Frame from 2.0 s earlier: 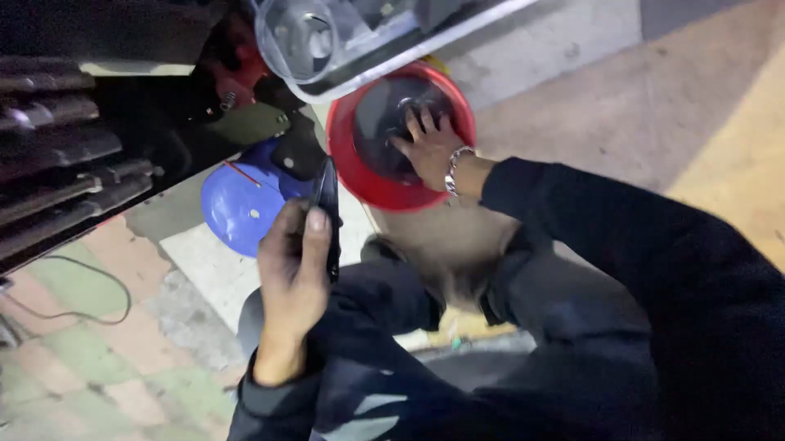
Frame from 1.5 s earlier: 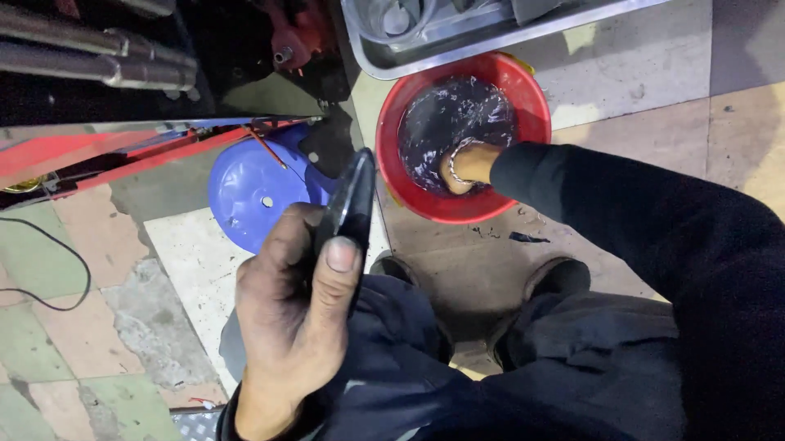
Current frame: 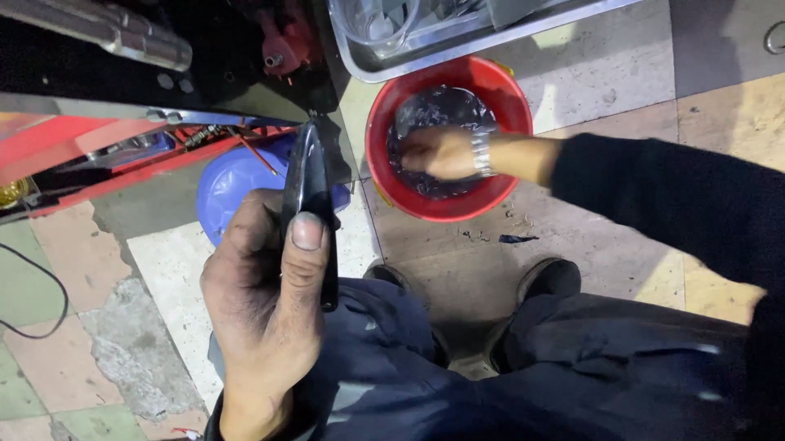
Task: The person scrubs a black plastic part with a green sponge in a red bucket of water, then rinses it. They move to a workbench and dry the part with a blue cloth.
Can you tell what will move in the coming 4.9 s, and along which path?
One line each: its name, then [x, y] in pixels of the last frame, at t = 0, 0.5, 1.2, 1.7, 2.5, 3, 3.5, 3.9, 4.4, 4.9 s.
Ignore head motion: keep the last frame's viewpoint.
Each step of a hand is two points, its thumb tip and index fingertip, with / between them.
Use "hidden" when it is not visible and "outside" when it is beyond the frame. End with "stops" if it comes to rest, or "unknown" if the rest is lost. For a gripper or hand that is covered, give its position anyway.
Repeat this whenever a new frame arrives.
glossy black plastic part: [310, 206] [331, 204] [325, 212] [302, 203] [290, 206] [285, 208] [272, 200] [409, 179] [421, 127] [421, 131]
green abrasive sponge pad: hidden hidden hidden hidden hidden hidden [385, 36] [410, 81] [433, 122] [453, 157]
left hand: [308, 219]/[321, 241] [327, 221]/[332, 240] [325, 231]/[329, 241] [300, 219]/[307, 244] [285, 221]/[294, 244] [281, 225]/[301, 226] [268, 211]/[282, 244] [429, 192]/[418, 159] [431, 121]/[416, 110] [404, 114]/[420, 125]
right hand: [403, 163]/[396, 155] [453, 113]/[416, 146] [418, 16]/[401, 11] [378, 32]/[402, 39] [394, 50]/[387, 37] [390, 58]/[377, 40] [412, 25]/outside [468, 143]/[462, 129] [456, 139]/[455, 129] [435, 147]/[449, 141]

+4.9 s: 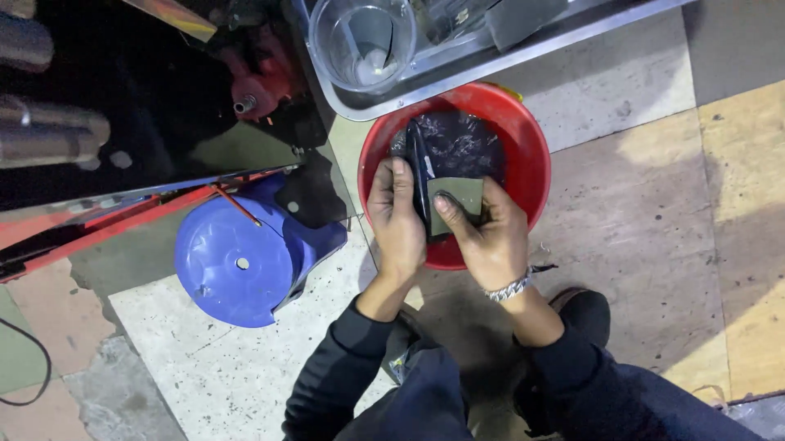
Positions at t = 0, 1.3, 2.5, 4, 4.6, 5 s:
glossy black plastic part: [418, 178] [434, 194] [438, 201] [411, 186] [406, 180] [407, 176]
green abrasive sponge pad: [456, 203] [460, 159] [462, 156] [453, 247] [439, 211] [436, 200]
left hand: [396, 160]/[416, 171] [420, 170]/[437, 192] [415, 172]/[433, 177] [381, 157]/[398, 164] stops
right hand: [436, 193]/[450, 185] [436, 138]/[458, 146] [430, 143]/[454, 143] [433, 236]/[455, 231] [417, 204]/[438, 199] [413, 196]/[438, 197]

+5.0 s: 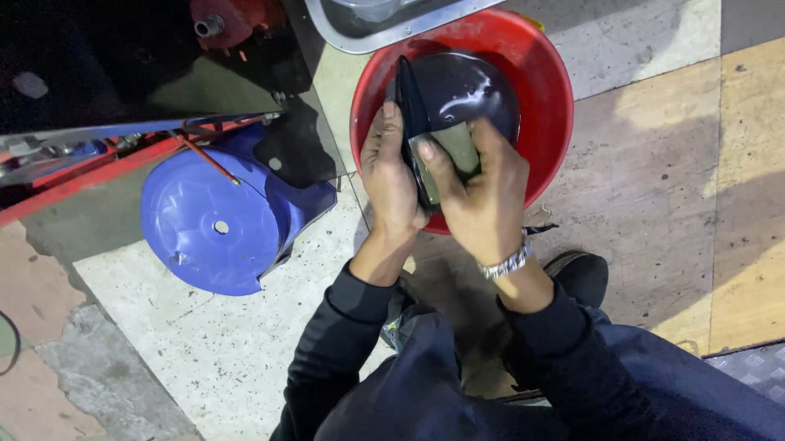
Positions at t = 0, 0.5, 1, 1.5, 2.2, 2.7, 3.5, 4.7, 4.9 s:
glossy black plastic part: [415, 129] [426, 137] [431, 138] [437, 145] [440, 162] [447, 161] [415, 149] [422, 139] [405, 132]
green abrasive sponge pad: [449, 157] [458, 190] [458, 191] [471, 183] [470, 106] [473, 82] [449, 226] [456, 181] [451, 219]
left hand: [390, 103]/[409, 111] [400, 108]/[421, 112] [404, 111]/[427, 118] [417, 116]/[438, 135] [419, 126]/[435, 134] [428, 132]/[443, 152] [385, 123]/[404, 137] [400, 117]/[416, 108] [378, 106]/[399, 128]
right hand: [423, 152]/[451, 153] [429, 174]/[454, 175] [431, 171]/[456, 170] [442, 162]/[465, 162] [439, 103]/[470, 131] [445, 76]/[467, 94] [428, 203]/[445, 202] [429, 178]/[449, 165] [422, 209]/[440, 200]

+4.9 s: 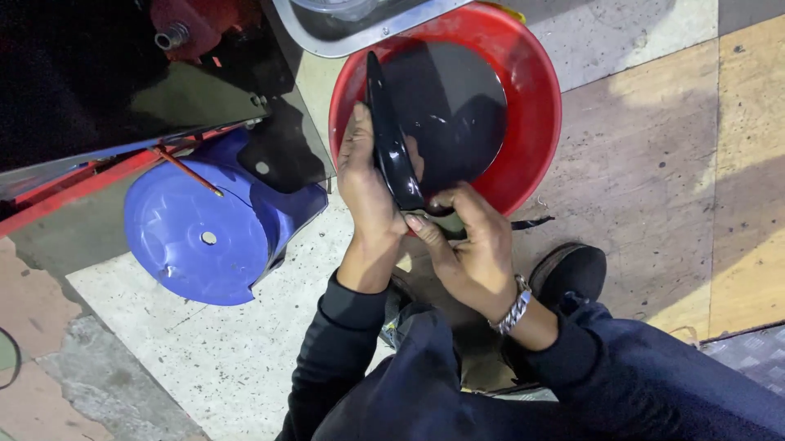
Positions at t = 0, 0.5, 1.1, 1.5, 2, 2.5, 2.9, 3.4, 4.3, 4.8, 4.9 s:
glossy black plastic part: [390, 135] [394, 129] [418, 148] [418, 138] [416, 156] [400, 143] [390, 140] [416, 162] [426, 138] [437, 161] [421, 142]
green abrasive sponge pad: [442, 223] [445, 213] [455, 102] [446, 161] [448, 140] [437, 187] [428, 198] [434, 98] [496, 188] [479, 131] [455, 158]
left hand: [360, 109]/[384, 130] [363, 112]/[385, 110] [389, 128]/[412, 130] [392, 124]/[410, 131] [389, 121]/[409, 128] [375, 120]/[396, 127] [369, 112]/[391, 124] [389, 124]/[404, 112] [405, 146]/[390, 137] [413, 153]/[437, 155] [391, 144]/[419, 157]
right hand: [412, 214]/[430, 204] [414, 208]/[441, 200] [427, 91]/[452, 119] [432, 140]/[451, 136] [415, 138]/[439, 130] [413, 177]/[436, 171] [409, 188]/[429, 183] [405, 100]/[424, 99] [507, 166]/[507, 161] [453, 129]/[474, 113] [431, 156]/[451, 143]

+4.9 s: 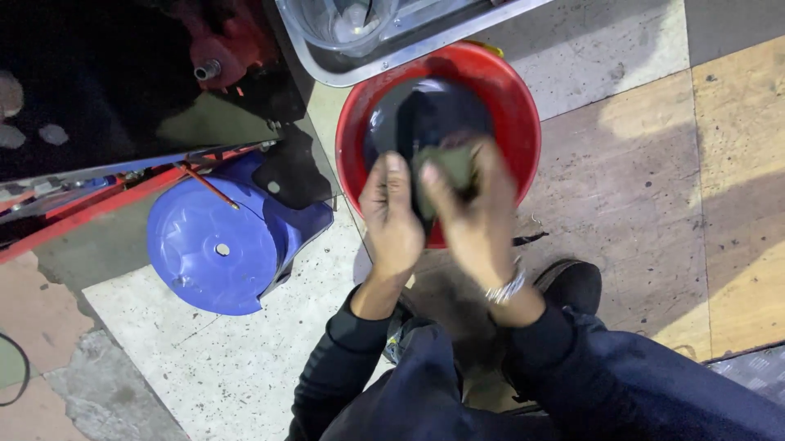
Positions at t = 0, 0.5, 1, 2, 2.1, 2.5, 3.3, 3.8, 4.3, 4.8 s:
glossy black plastic part: [418, 159] [401, 158] [409, 167] [433, 177] [434, 177] [404, 162] [405, 162] [406, 172] [408, 175] [394, 158]
green abrasive sponge pad: [446, 172] [430, 189] [440, 163] [471, 141] [470, 120] [438, 186] [431, 202] [432, 164] [438, 146] [424, 204]
left hand: [391, 161]/[416, 172] [377, 159]/[405, 175] [391, 167]/[399, 201] [420, 173]/[415, 208] [417, 170]/[412, 207] [379, 159]/[404, 179] [379, 155]/[407, 161] [384, 160]/[410, 153] [384, 153]/[409, 174] [371, 141]/[394, 148]
right hand: [426, 169]/[443, 158] [419, 168]/[431, 159] [423, 146]/[437, 144] [448, 120]/[456, 119] [448, 110]/[452, 113] [417, 163]/[434, 161] [409, 185]/[427, 166] [406, 150]/[427, 133] [409, 144]/[426, 134] [403, 189]/[414, 178]

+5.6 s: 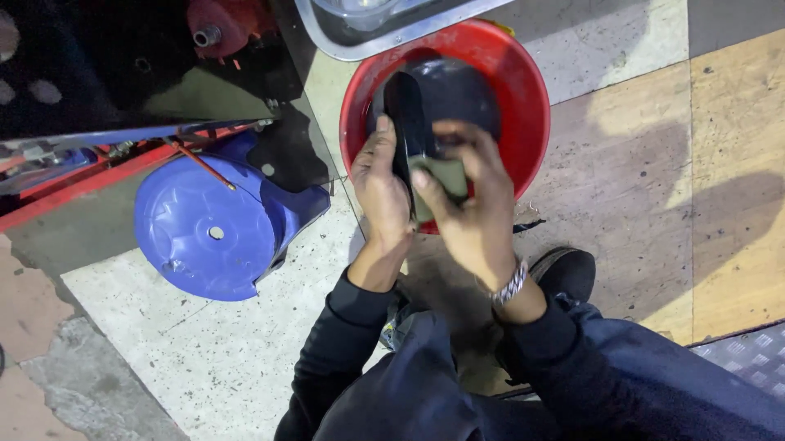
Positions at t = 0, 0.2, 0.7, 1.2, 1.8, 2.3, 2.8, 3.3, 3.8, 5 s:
glossy black plastic part: [407, 145] [408, 144] [403, 147] [401, 146] [414, 146] [416, 162] [433, 170] [432, 176] [418, 156] [409, 143]
green abrasive sponge pad: [440, 184] [443, 222] [434, 190] [436, 154] [443, 179] [446, 142] [456, 105] [460, 130] [449, 182] [442, 220]
left hand: [378, 115]/[398, 131] [378, 119]/[398, 143] [374, 118]/[397, 148] [376, 129]/[398, 121] [387, 139]/[403, 165] [398, 151]/[420, 172] [413, 152]/[429, 187] [410, 156]/[426, 190] [396, 143]/[418, 164] [382, 124]/[404, 134]
right hand: [412, 176]/[432, 172] [414, 205]/[431, 200] [410, 183]/[426, 176] [413, 152]/[427, 141] [415, 160]/[435, 152] [427, 122]/[432, 121] [445, 97]/[440, 106] [442, 118]/[442, 122] [424, 169]/[444, 143] [412, 213]/[431, 170]

